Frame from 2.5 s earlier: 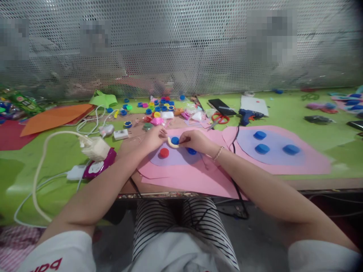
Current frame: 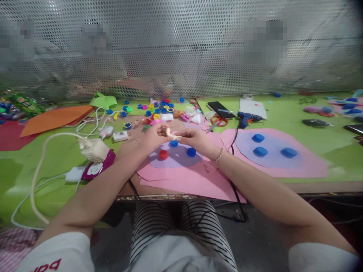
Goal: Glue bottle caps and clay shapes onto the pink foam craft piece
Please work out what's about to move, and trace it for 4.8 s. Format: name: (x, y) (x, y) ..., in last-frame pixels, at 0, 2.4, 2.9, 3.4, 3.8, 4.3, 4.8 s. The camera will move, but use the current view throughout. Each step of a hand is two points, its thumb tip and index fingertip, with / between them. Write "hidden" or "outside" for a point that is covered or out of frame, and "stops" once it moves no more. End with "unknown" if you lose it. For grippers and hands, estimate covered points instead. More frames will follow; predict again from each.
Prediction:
cream clay strip: (170, 135) (180, 138) (181, 134) (183, 136) stops
right hand: (177, 140)/(174, 136) (183, 141)/(183, 138) (189, 137)/(184, 136) (187, 136)/(187, 138) (184, 136)/(188, 140) (183, 135)/(188, 139) (185, 135)/(186, 137)

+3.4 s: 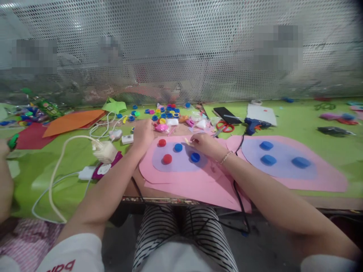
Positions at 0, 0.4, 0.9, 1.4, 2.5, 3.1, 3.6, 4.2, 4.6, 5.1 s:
red clay in clear bag: hidden hidden hidden hidden (173, 138) (174, 139) (175, 141) (174, 145) stops
left hand: (150, 128)/(154, 126) (159, 136)/(155, 130) (151, 126)/(154, 120) (151, 123)/(150, 120) (176, 136)/(174, 137) (179, 139)/(178, 135) (179, 138)/(176, 136) (179, 139)/(177, 139) (181, 142)/(179, 144) (180, 138)/(178, 140)
right hand: (192, 141)/(192, 144) (188, 141)/(192, 145) (188, 140)/(192, 144) (190, 140)/(191, 142) (185, 143)/(182, 145) (186, 141)/(184, 142) (184, 143)/(183, 142) (190, 148)/(186, 149) (191, 154)/(183, 154) (193, 150)/(187, 151)

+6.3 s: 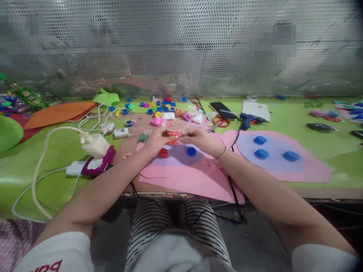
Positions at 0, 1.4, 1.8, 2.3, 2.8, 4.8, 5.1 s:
cream clay strip: hidden hidden hidden hidden (190, 140) (184, 132) (175, 131)
red clay in clear bag: (174, 138) (174, 137) (174, 137) (174, 137) (171, 134) (153, 124) (153, 124)
left hand: (178, 137)/(174, 135) (178, 136)/(176, 134) (178, 135)/(176, 133) (178, 135)/(176, 132) (175, 131)/(172, 129) (167, 132)/(169, 124) (175, 131)/(175, 129)
right hand: (181, 140)/(180, 140) (183, 136)/(187, 140) (185, 134)/(187, 138) (182, 135)/(184, 139) (187, 127)/(188, 130) (186, 137)/(187, 141) (180, 139)/(179, 140)

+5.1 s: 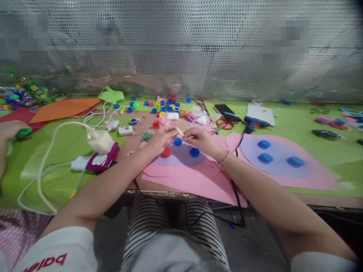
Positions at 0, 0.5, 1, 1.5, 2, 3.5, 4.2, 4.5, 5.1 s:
cream clay strip: (180, 131) (178, 130) (175, 129) (176, 131) (177, 132) (176, 133) (177, 134) (172, 132) (172, 132)
left hand: (179, 131)/(180, 129) (180, 132)/(177, 129) (175, 128)/(172, 125) (177, 129)/(177, 125) (177, 129)/(178, 126) (176, 129)/(177, 126) (178, 128)/(180, 127) (173, 128)/(177, 126) (173, 129)/(176, 126)
right hand: (184, 139)/(184, 140) (183, 139)/(181, 139) (184, 137)/(187, 138) (185, 135)/(188, 136) (188, 129)/(188, 138) (189, 132)/(190, 131) (187, 134)/(188, 136) (186, 133)/(185, 136) (188, 132)/(190, 138)

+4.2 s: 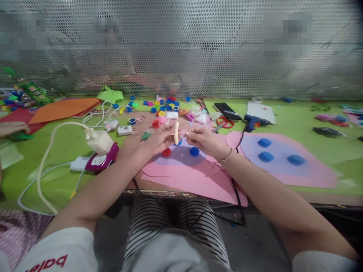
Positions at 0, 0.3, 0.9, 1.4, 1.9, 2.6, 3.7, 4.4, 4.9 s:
cream clay strip: (176, 133) (172, 131) (171, 132) (170, 132) (171, 133) (171, 133) (171, 133) (178, 137) (183, 144)
left hand: (177, 128)/(179, 126) (172, 128)/(176, 125) (172, 128)/(175, 125) (171, 128)/(173, 126) (172, 129)/(174, 127) (172, 129)/(173, 127) (172, 129)/(173, 127) (181, 134)/(183, 132) (187, 139)/(188, 138)
right hand: (186, 134)/(187, 135) (185, 132)/(185, 135) (187, 132)/(189, 137) (187, 128)/(190, 138) (183, 136)/(187, 141) (186, 129)/(190, 138) (185, 133)/(188, 141) (190, 122)/(193, 137) (188, 126)/(195, 138)

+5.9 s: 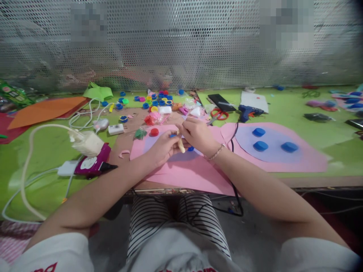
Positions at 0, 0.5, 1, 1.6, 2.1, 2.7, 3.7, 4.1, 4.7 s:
cream clay strip: (181, 144) (180, 144) (179, 142) (174, 136) stops
left hand: (182, 136)/(182, 135) (182, 136)/(181, 135) (181, 134)/(182, 133) (177, 130)/(181, 128) (179, 130)/(182, 127) (179, 130)/(182, 128) stops
right hand: (179, 125)/(184, 135) (180, 126)/(185, 135) (181, 119)/(188, 132) (178, 126)/(181, 124) stops

